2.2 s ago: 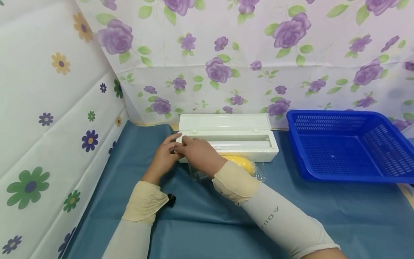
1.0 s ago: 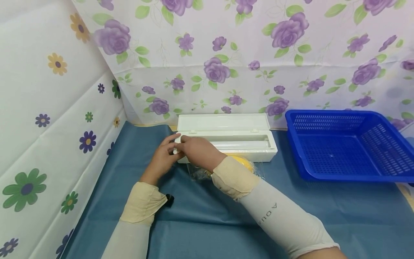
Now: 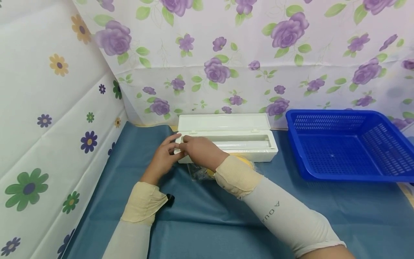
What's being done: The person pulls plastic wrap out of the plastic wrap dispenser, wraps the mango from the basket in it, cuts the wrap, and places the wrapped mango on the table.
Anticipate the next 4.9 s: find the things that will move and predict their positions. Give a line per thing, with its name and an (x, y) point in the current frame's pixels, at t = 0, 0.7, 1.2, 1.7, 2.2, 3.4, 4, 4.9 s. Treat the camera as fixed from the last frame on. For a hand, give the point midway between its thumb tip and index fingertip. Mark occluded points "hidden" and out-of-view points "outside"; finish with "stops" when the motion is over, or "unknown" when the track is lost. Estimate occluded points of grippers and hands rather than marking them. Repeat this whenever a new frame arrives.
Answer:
right hand: (181, 150) (184, 151) (186, 150) (187, 150) (188, 150) (193, 150) (197, 149) (201, 149)

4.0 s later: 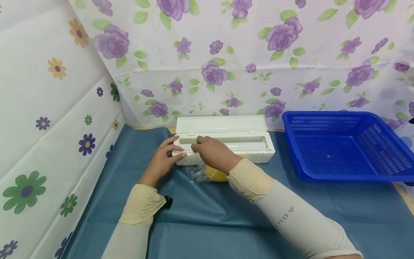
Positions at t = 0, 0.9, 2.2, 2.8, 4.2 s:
right hand: (195, 151) (199, 151) (203, 150) (206, 150) (212, 150)

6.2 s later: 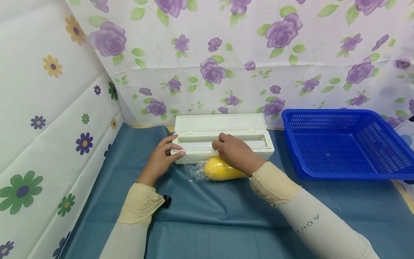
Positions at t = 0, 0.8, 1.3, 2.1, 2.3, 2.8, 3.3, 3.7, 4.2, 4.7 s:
green sliding cutter tab: hidden hidden hidden hidden (229, 148) (233, 147) (236, 148) (239, 147) (241, 148) (244, 147)
right hand: (214, 149) (216, 149) (218, 149) (221, 149) (222, 150) (226, 149) (228, 150) (230, 149) (232, 149) (236, 148)

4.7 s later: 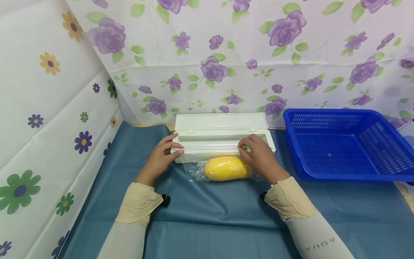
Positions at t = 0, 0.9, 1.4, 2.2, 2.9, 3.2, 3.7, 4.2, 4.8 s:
green sliding cutter tab: (245, 147) (249, 147) (250, 147) (251, 148) (253, 147) (253, 148) (255, 148) (258, 148) (261, 148)
right hand: (236, 148) (240, 148) (242, 148) (243, 148) (244, 148) (245, 148) (247, 148) (250, 147) (253, 147)

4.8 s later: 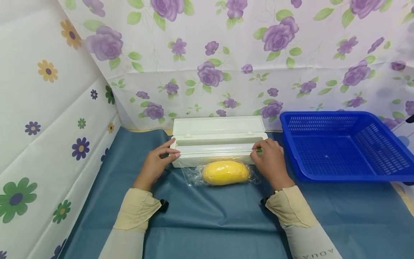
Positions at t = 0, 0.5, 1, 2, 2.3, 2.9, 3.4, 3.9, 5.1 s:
green sliding cutter tab: (259, 150) (260, 151) (262, 151) (263, 151) (263, 151) (265, 151) (269, 151) stops
left hand: (179, 153) (178, 153) (178, 153) (179, 153) (178, 153) (178, 153) (178, 152) (178, 152) (213, 171)
right hand: (251, 150) (251, 150) (253, 150) (254, 150) (255, 150) (256, 149) (260, 149) (260, 149) (233, 168)

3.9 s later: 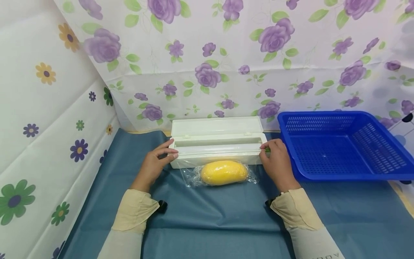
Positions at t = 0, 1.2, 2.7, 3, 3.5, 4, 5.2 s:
yellow mango in clear plastic wrap: (224, 173) (224, 171) (224, 171) (223, 172) (223, 175) (223, 178) (219, 180)
left hand: (177, 153) (211, 172) (212, 170) (210, 168) (210, 170) (218, 177) (222, 180)
right hand: (258, 149) (231, 168) (229, 169) (230, 170) (229, 171) (227, 175) (215, 168)

